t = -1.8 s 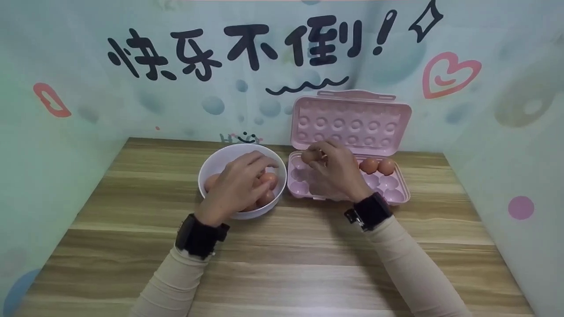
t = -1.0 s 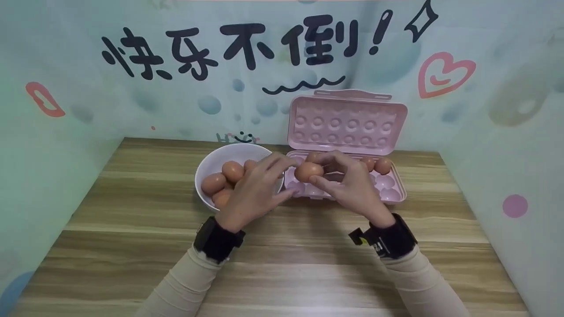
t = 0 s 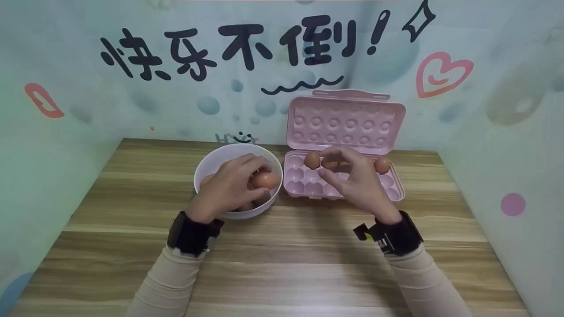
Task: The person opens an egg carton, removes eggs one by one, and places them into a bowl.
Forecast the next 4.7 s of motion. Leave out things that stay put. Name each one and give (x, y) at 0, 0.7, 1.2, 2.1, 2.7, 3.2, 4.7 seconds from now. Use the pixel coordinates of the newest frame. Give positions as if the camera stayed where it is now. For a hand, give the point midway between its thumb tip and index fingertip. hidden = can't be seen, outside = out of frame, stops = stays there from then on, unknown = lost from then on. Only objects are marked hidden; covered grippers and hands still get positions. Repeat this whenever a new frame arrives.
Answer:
brown egg: (266, 180) (256, 193) (257, 196) stops
left hand: (267, 175) (260, 185) (257, 192) (263, 163) (267, 158) (269, 160) (271, 159)
right hand: (318, 159) (328, 155) (329, 155) (333, 153) (321, 147) (308, 158) (309, 152)

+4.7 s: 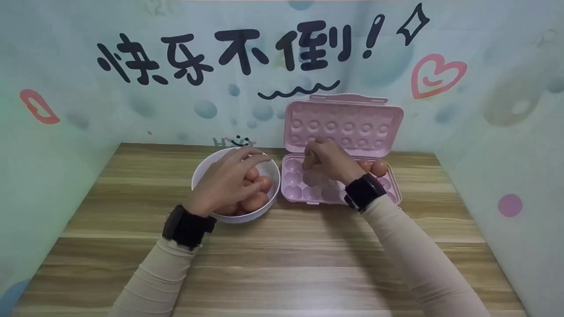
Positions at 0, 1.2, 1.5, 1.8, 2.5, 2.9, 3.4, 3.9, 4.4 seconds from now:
brown egg: (310, 162) (320, 169) (315, 173) (309, 176) (265, 180) (262, 185) (262, 186) stops
left hand: (267, 164) (298, 166) (306, 169) (310, 170) (267, 173) (259, 179) (260, 180) (263, 178) (272, 170)
right hand: (306, 157) (323, 163) (317, 166) (310, 170) (323, 160) (332, 154) (333, 154) (335, 153) (339, 149)

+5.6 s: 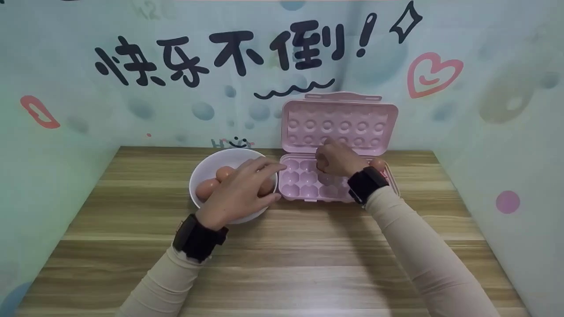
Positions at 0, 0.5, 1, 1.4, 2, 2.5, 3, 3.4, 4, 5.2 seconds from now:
brown egg: (323, 164) (322, 164) (323, 161) (325, 157) (316, 171) (303, 181) (279, 169) (238, 155) (208, 166) (214, 168)
left hand: (280, 174) (280, 174) (278, 172) (278, 166) (294, 169) (305, 177) (281, 163) (242, 151) (207, 160) (217, 156)
right hand: (322, 159) (322, 160) (321, 157) (322, 151) (315, 165) (304, 175) (311, 167) (319, 160) (320, 162) (334, 152)

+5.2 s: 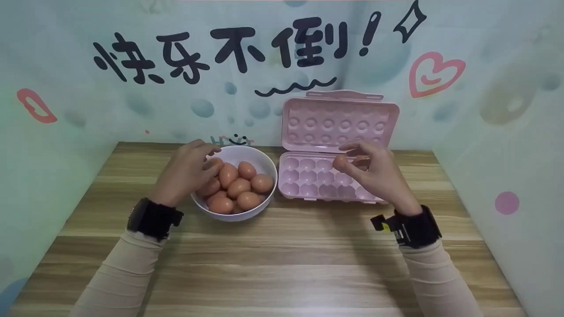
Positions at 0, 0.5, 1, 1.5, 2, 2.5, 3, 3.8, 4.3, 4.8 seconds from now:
brown egg: (340, 163) (340, 163) (340, 163) (339, 163) (339, 163) (340, 160) (334, 154) (302, 176) (294, 184) (268, 165)
left hand: (217, 153) (241, 157) (260, 162) (265, 165) (266, 167) (265, 167) (268, 164) (283, 170) (293, 177) (269, 160)
right hand: (335, 151) (337, 148) (333, 152) (335, 160) (334, 159) (336, 156) (330, 147) (301, 169) (293, 176) (304, 165)

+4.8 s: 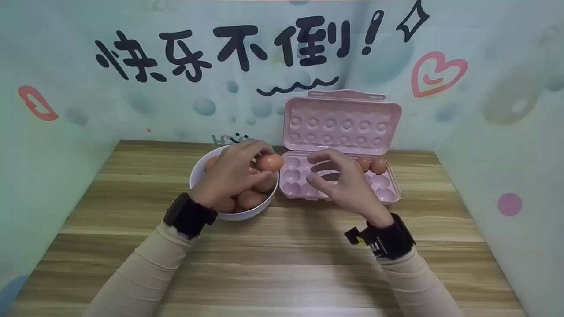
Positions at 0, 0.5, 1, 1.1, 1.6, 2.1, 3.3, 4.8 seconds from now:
brown egg: (270, 163) (243, 164) (247, 169) stops
brown egg: (362, 165) (362, 165) (362, 165) (362, 165) (362, 165) (362, 165) (359, 163) (310, 175)
left hand: (271, 158) (245, 157) (249, 161) (249, 161) (247, 163) (256, 160) (291, 182) (291, 174)
right hand: (306, 163) (324, 153) (333, 149) (333, 149) (345, 143) (361, 142) (355, 162) (311, 169)

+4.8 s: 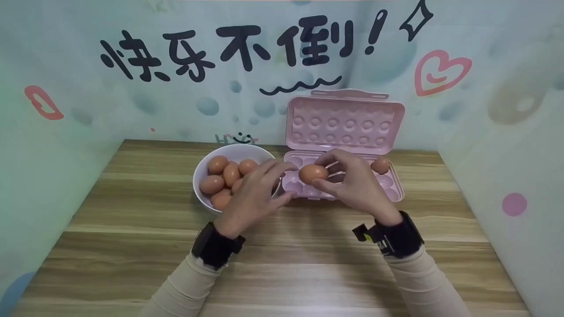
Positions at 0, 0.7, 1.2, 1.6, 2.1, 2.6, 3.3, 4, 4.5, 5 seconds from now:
brown egg: (313, 174) (300, 185) (276, 173) (244, 151) (229, 155) (237, 160) stops
left hand: (294, 174) (300, 180) (277, 167) (246, 147) (231, 149) (237, 151) (237, 146) (260, 158) (283, 174) (291, 181)
right hand: (314, 169) (299, 179) (314, 168) (321, 163) (323, 163) (323, 166) (340, 154) (374, 152) (377, 159) (376, 166)

